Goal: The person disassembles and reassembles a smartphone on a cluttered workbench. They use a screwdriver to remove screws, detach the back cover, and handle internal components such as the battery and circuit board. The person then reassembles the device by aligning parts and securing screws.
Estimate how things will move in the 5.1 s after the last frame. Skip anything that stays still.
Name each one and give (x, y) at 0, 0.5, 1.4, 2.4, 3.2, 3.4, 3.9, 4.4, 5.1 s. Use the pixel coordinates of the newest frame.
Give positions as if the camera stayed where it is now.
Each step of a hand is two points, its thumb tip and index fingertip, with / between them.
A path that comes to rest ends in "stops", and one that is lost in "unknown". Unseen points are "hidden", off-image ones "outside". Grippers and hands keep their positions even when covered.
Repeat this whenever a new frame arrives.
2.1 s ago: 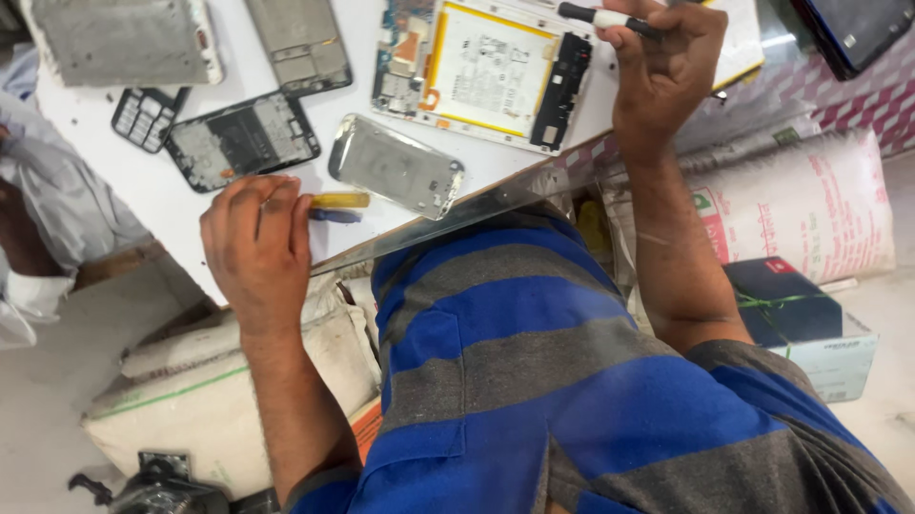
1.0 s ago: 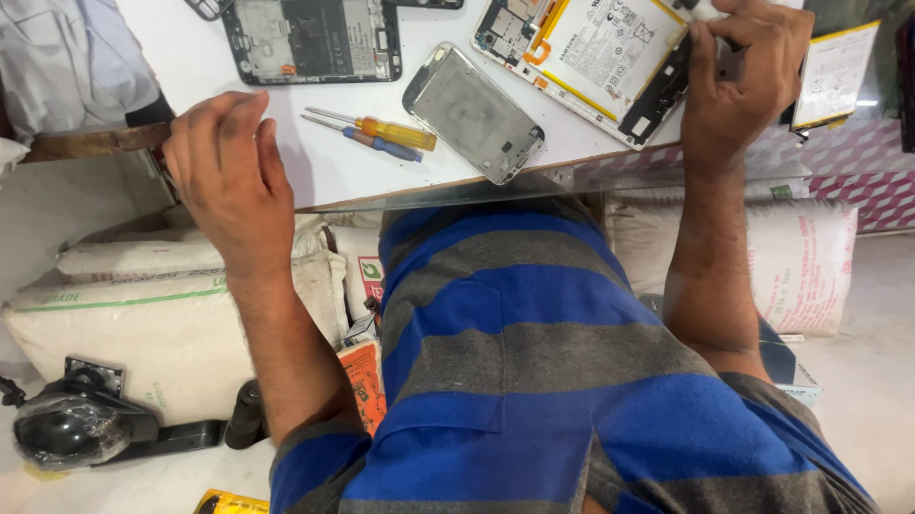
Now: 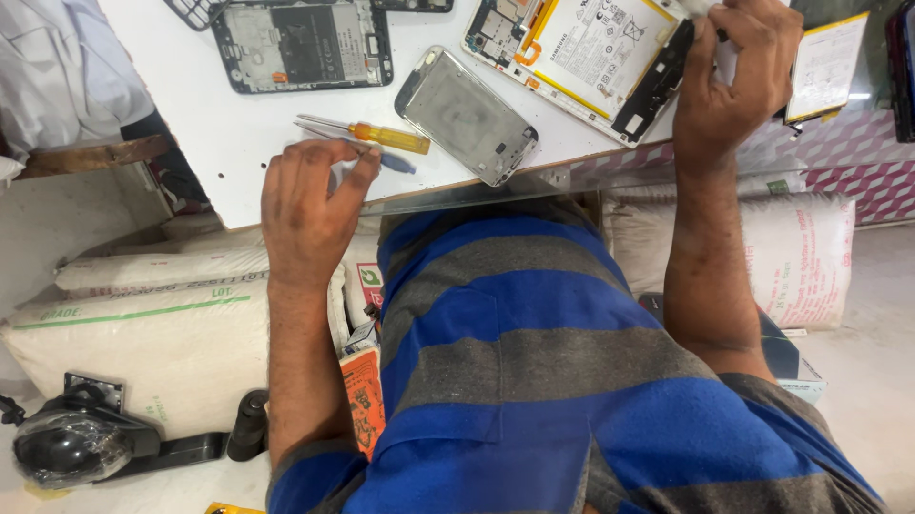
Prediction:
blue-handled screwdriver: (375, 154) (390, 180) (778, 64) (738, 81) (735, 85) (733, 89) (726, 94) (723, 96) (725, 85)
left hand: (365, 162)/(369, 154) (390, 180)/(392, 171) (601, 145)/(631, 73) (607, 148)/(628, 36) stops
right hand: (706, 13)/(713, 15) (741, 102)/(752, 88) (762, 71)/(890, 49) (700, 79)/(795, 51) (706, 86)/(813, 76) (700, 90)/(802, 84) (686, 88)/(793, 91) (691, 89)/(781, 95) (686, 97)/(786, 71)

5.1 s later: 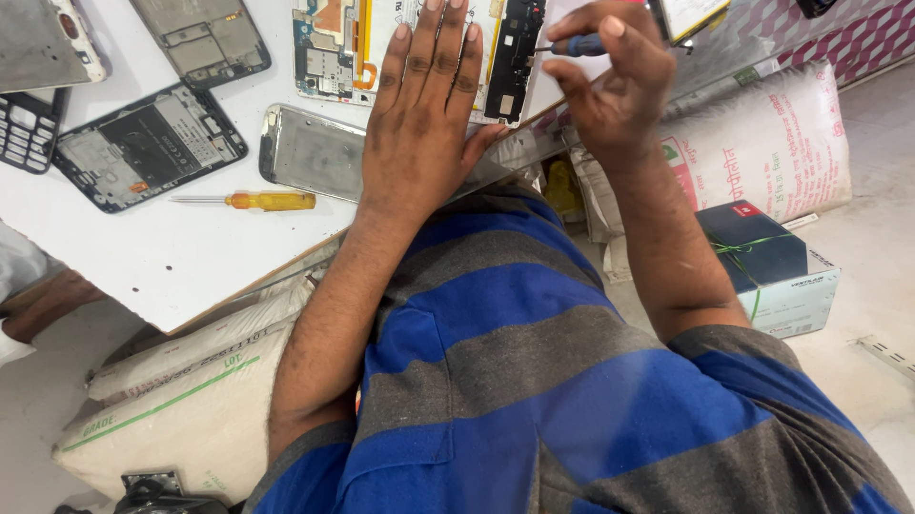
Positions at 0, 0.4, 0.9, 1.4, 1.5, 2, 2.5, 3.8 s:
blue-handled screwdriver: (573, 47) (581, 51) hidden hidden hidden hidden (588, 21) (577, 25)
left hand: (507, 133)/(473, 25) (506, 137)/(475, 27) (515, 137)/(489, 33) (524, 132)/(504, 33) (523, 131)/(504, 32) (515, 127)/(488, 26) (510, 121)/(478, 11) (502, 121)/(467, 12)
right hand: (546, 68)/(613, 23) (576, 57)/(614, 22) (560, 64)/(615, 24) (565, 78)/(623, 30) (568, 75)/(624, 30) (556, 66)/(610, 17) (568, 36)/outside (570, 29)/outside

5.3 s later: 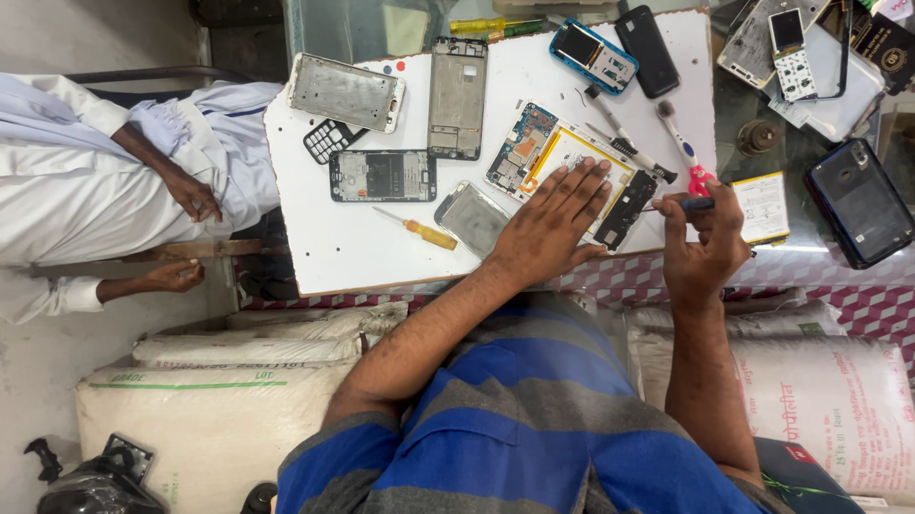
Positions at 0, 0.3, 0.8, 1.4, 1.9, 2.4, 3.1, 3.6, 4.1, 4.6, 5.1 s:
blue-handled screwdriver: (683, 206) (677, 208) (681, 211) (684, 217) (679, 217) (683, 220) (684, 215) (691, 209) (730, 217) (704, 227) (631, 241)
left hand: (605, 256)/(608, 183) (605, 256)/(609, 183) (607, 256)/(609, 184) (605, 254)/(608, 183) (610, 253)/(616, 179) (609, 253)/(617, 182) (610, 256)/(615, 182) (609, 257)/(614, 184) (608, 259)/(614, 184) (613, 261)/(621, 186) (595, 259)/(609, 219)
right hand: (670, 202)/(709, 180) (669, 207)/(697, 183) (674, 208)/(705, 193) (669, 214)/(714, 199) (662, 217)/(700, 209) (663, 225)/(708, 214) (671, 217)/(706, 197) (674, 209)/(712, 191) (716, 220)/(789, 204) (693, 229)/(754, 215) (623, 250)/(648, 233)

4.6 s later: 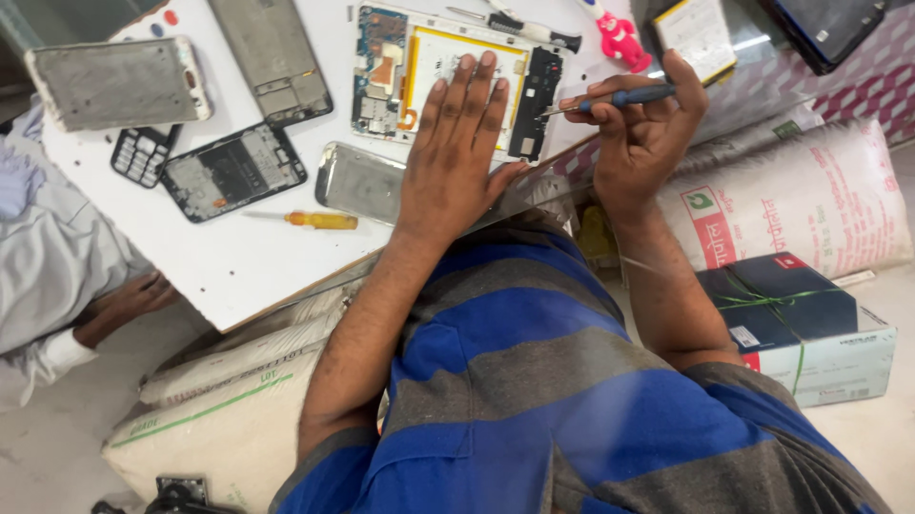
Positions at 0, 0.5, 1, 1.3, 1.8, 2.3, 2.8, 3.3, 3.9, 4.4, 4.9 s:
blue-handled screwdriver: (613, 100) (527, 158) (451, 197) (432, 201) (398, 208) (347, 230) (325, 244) (320, 240) (314, 234) stops
left hand: (528, 171)/(502, 79) (497, 191)/(491, 141) (414, 201)/(403, 192) (360, 223)/(356, 209) (347, 222)/(335, 213) (307, 236)/(296, 227) (288, 252)/(278, 248) (290, 250)/(272, 246) (277, 244)/(257, 232) (272, 243)/(251, 229) (293, 247)/(251, 236)
right hand: (603, 104)/(669, 62) (525, 169)/(546, 138) (473, 213)/(469, 185) (456, 214)/(448, 192) (444, 218)/(439, 206) (394, 243)/(385, 230) (370, 251)/(355, 242) (364, 244)/(355, 237) (453, 177)/(451, 171) (552, 60)/(550, 41) (542, 56)/(525, 28)

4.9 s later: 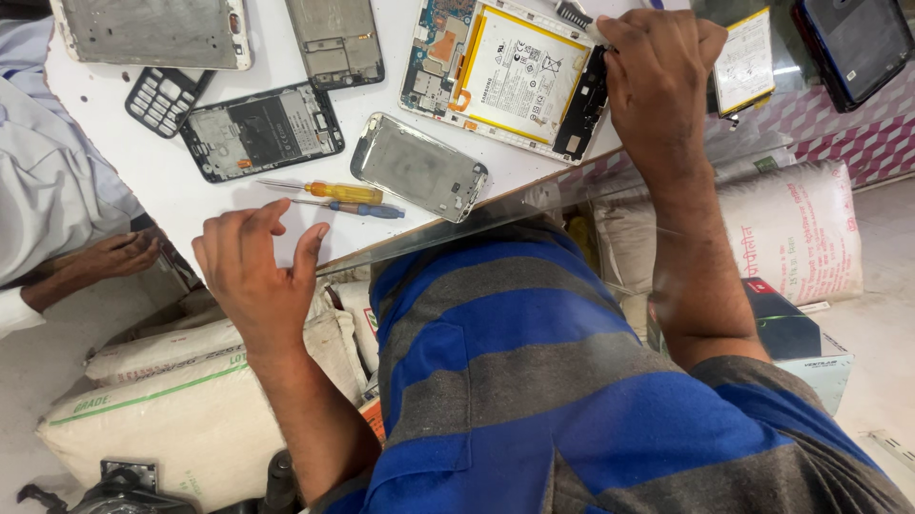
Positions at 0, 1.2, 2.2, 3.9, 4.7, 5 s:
black and white precision screwdriver: (595, 27) (719, 52) (668, 42) hidden hidden (654, 44)
left hand: (329, 222)/(287, 205) (520, 164)/(520, 115) stops
right hand: (613, 62)/(605, 31) (713, 57)/(795, 12) (654, 48)/(737, 15) unknown

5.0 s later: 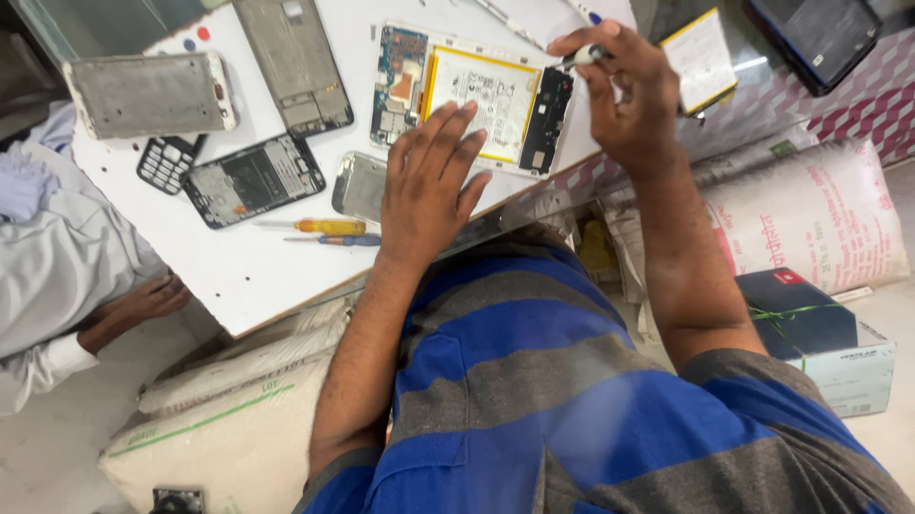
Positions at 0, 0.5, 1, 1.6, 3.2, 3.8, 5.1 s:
black and white precision screwdriver: (582, 56) (585, 69) (679, 53) (604, 163) hidden (687, 155) (666, 109)
left hand: (485, 179)/(478, 138) (488, 184)/(483, 143) (510, 206)/(504, 188) (144, 237)/(120, 215) (167, 226)/(126, 222) (161, 225)/(118, 215) (518, 200)/(512, 138)
right hand: (583, 61)/(615, 23) (570, 72)/(598, 50) (670, 65)/(757, 13) (616, 164)/(604, 110) (607, 167)/(594, 139) (659, 128)/(645, 119) (677, 99)/(644, 88)

